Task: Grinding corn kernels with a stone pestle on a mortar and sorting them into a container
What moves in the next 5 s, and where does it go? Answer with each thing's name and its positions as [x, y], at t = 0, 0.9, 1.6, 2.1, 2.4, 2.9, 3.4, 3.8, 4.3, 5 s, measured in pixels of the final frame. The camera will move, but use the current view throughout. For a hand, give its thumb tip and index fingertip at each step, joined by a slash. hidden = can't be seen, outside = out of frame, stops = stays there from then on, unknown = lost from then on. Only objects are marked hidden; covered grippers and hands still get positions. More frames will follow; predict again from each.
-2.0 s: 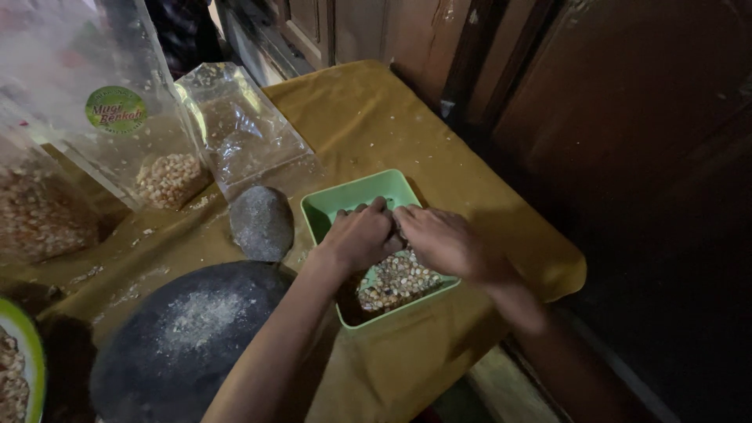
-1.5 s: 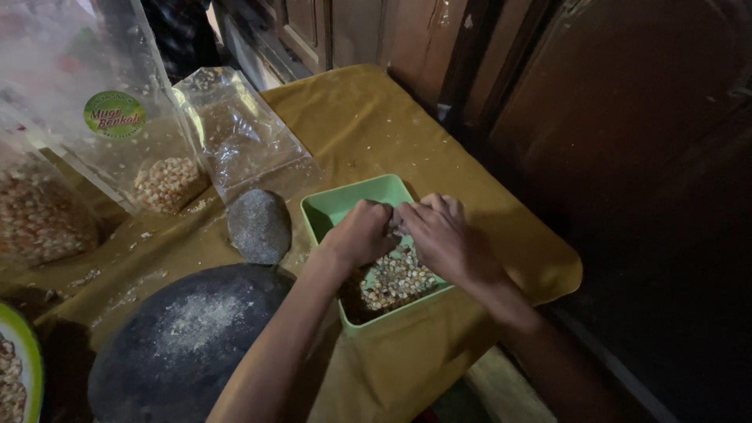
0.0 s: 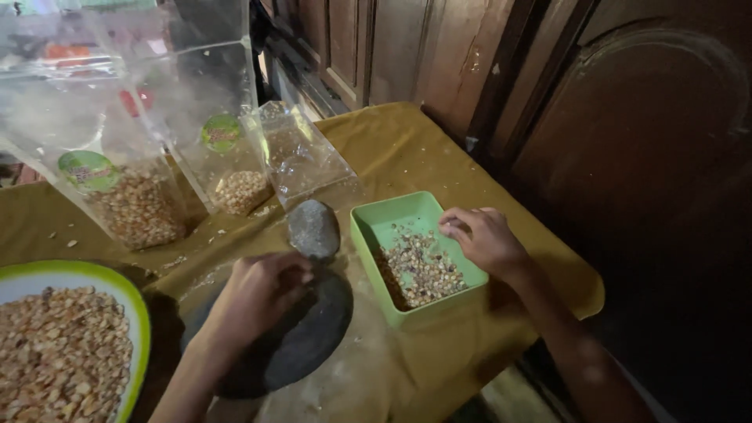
grey stone pestle: [313, 229] [313, 229] [313, 229] [313, 229] [308, 227] [311, 228] [308, 225] [279, 242] [269, 254] [239, 294]
left hand: [304, 293]/[310, 272] [252, 302]/[258, 298] [258, 305]/[257, 297] [255, 309]/[253, 298] [250, 305]/[253, 298] [216, 291]/[222, 278] [214, 299]/[221, 277] [206, 305]/[222, 279] [194, 308]/[221, 280] [195, 308]/[223, 279]
right hand: [443, 229]/[441, 224] [260, 304]/[260, 298] [268, 302]/[267, 298] [292, 242]/[290, 241] [297, 225]/[319, 207] [286, 234]/[317, 211] [285, 242]/[301, 213] [276, 256]/[254, 225] [258, 284]/[243, 238] [227, 331]/[205, 288]

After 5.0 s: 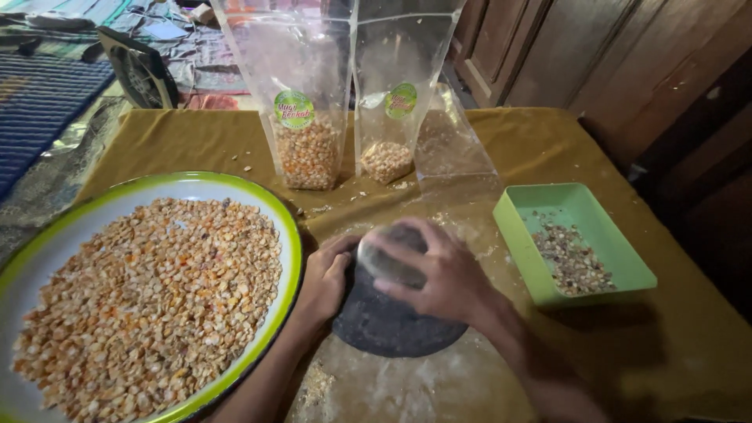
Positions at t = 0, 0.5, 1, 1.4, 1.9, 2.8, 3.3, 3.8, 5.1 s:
grey stone pestle: [394, 257] [386, 267] [384, 264] [387, 252] [417, 227] [411, 234] [395, 248] [387, 251] [402, 241]
left hand: [348, 257]/[374, 238] [347, 258]/[376, 240] [346, 258]/[376, 239] [342, 256]/[367, 247] stops
right hand: [381, 288]/[372, 242] [378, 304]/[367, 256] [372, 302]/[360, 257] [376, 292]/[367, 244] [393, 254]/[398, 202] [394, 266]/[393, 210] [379, 267]/[369, 223] [370, 273]/[366, 231] [384, 274]/[382, 222]

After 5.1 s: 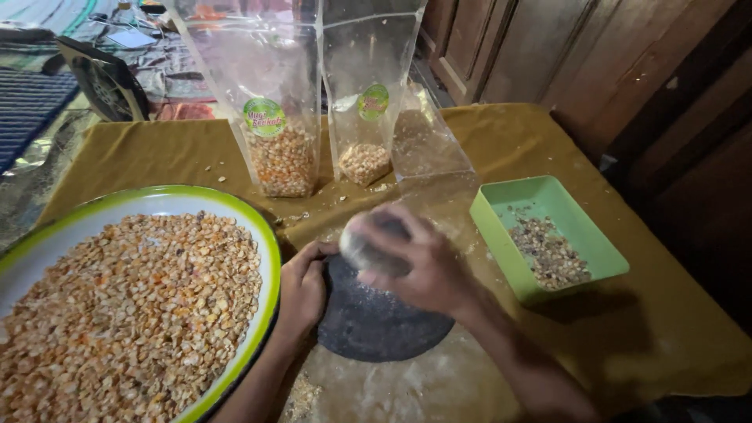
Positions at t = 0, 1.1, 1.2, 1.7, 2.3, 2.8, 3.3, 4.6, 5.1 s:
grey stone pestle: [376, 246] [414, 235] [386, 271] [404, 245] [396, 253] [384, 269] [377, 276] [399, 257] [395, 269]
left hand: [318, 261]/[341, 251] [335, 258]/[349, 247] [334, 257]/[350, 246] [331, 260]/[349, 247] [325, 259]/[348, 248] stops
right hand: [362, 280]/[357, 227] [406, 262]/[401, 208] [375, 304]/[363, 262] [391, 274]/[384, 223] [383, 275]/[384, 229] [371, 296]/[364, 248] [363, 308]/[357, 261] [383, 279]/[382, 228] [376, 301]/[373, 255]

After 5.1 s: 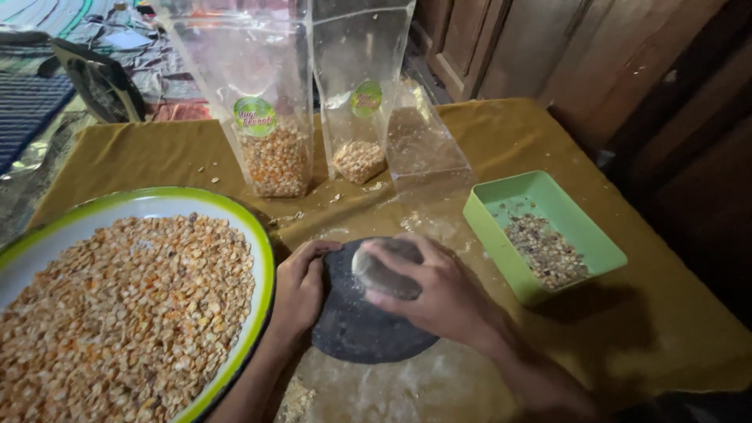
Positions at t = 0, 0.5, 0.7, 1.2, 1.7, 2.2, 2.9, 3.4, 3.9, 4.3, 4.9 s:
grey stone pestle: [388, 268] [380, 271] [405, 251] [401, 249] [401, 251] [384, 262] [435, 211] [419, 214] [426, 217] stops
left hand: [315, 261]/[340, 246] [315, 260]/[340, 246] [314, 261]/[340, 245] [314, 261]/[340, 245] [314, 262]/[340, 246] [314, 264]/[340, 247] [317, 261]/[342, 246] [366, 264]/[371, 256] [368, 268]/[372, 256] [368, 266]/[367, 264] [243, 313]/[252, 304]
right hand: [370, 300]/[367, 254] [363, 300]/[359, 255] [386, 281]/[388, 224] [380, 281]/[382, 223] [392, 277]/[385, 230] [366, 288]/[361, 239] [422, 205]/[438, 197] [423, 211]/[439, 199] [390, 281]/[382, 266] [388, 282]/[390, 274] [300, 299]/[304, 290]

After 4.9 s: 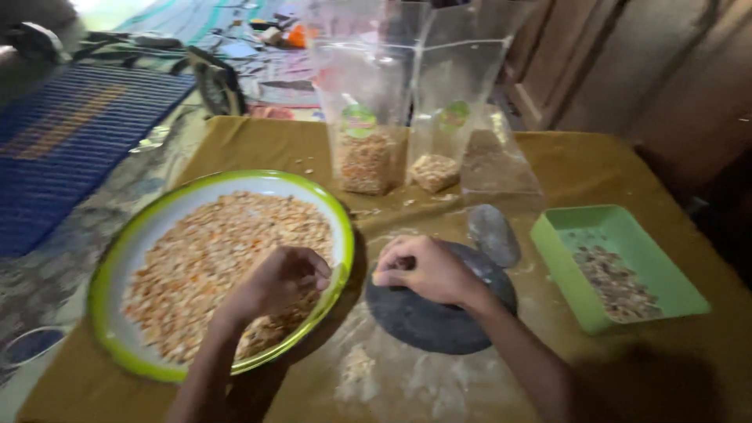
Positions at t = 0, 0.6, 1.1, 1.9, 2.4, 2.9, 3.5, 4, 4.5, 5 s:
left hand: [320, 286]/[328, 280] [266, 274]/[275, 268] [418, 283]/[429, 276] [531, 307]/[546, 309] [562, 274]/[562, 268] [562, 269]/[560, 263] [572, 283]/[568, 271] [569, 269]/[575, 263] [566, 273]/[567, 273] [441, 282]/[443, 275]
right hand: [374, 280]/[377, 274] [284, 283]/[287, 278] [481, 276]/[473, 267] [631, 347]/[621, 327] [653, 312]/[651, 308] [649, 304]/[636, 304] [597, 319]/[597, 316] [593, 320]/[594, 318] [606, 296]/[615, 300] [481, 276]/[490, 287]

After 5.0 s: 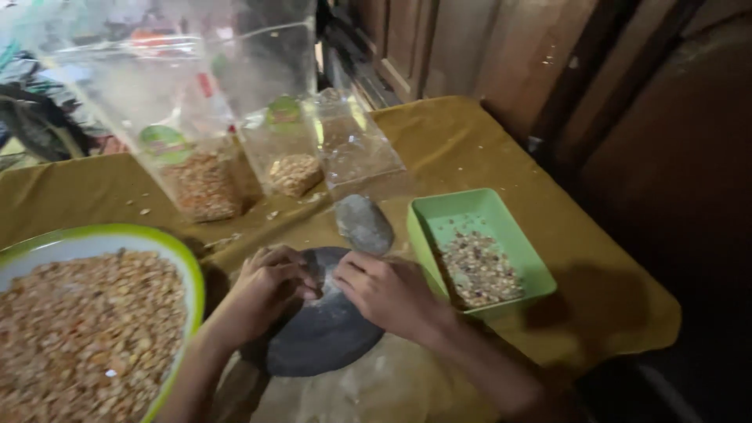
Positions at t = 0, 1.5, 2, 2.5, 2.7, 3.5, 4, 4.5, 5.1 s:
grey stone pestle: [364, 224] [364, 224] [358, 223] [361, 220] [362, 219] [337, 239] [294, 278] [297, 257] [287, 276]
left hand: [311, 293]/[313, 284] [307, 296]/[307, 285] [268, 274]/[277, 259] [271, 276]/[278, 259] [269, 275]/[276, 259] [268, 274]/[275, 259] [250, 268]/[273, 258] stops
right hand: [335, 280]/[349, 287] [320, 287]/[318, 280] [352, 221]/[369, 207] [327, 223]/[363, 197] [341, 223]/[367, 191] [322, 264]/[324, 200] [283, 323]/[271, 278] [280, 300]/[269, 245] [271, 318]/[257, 268]

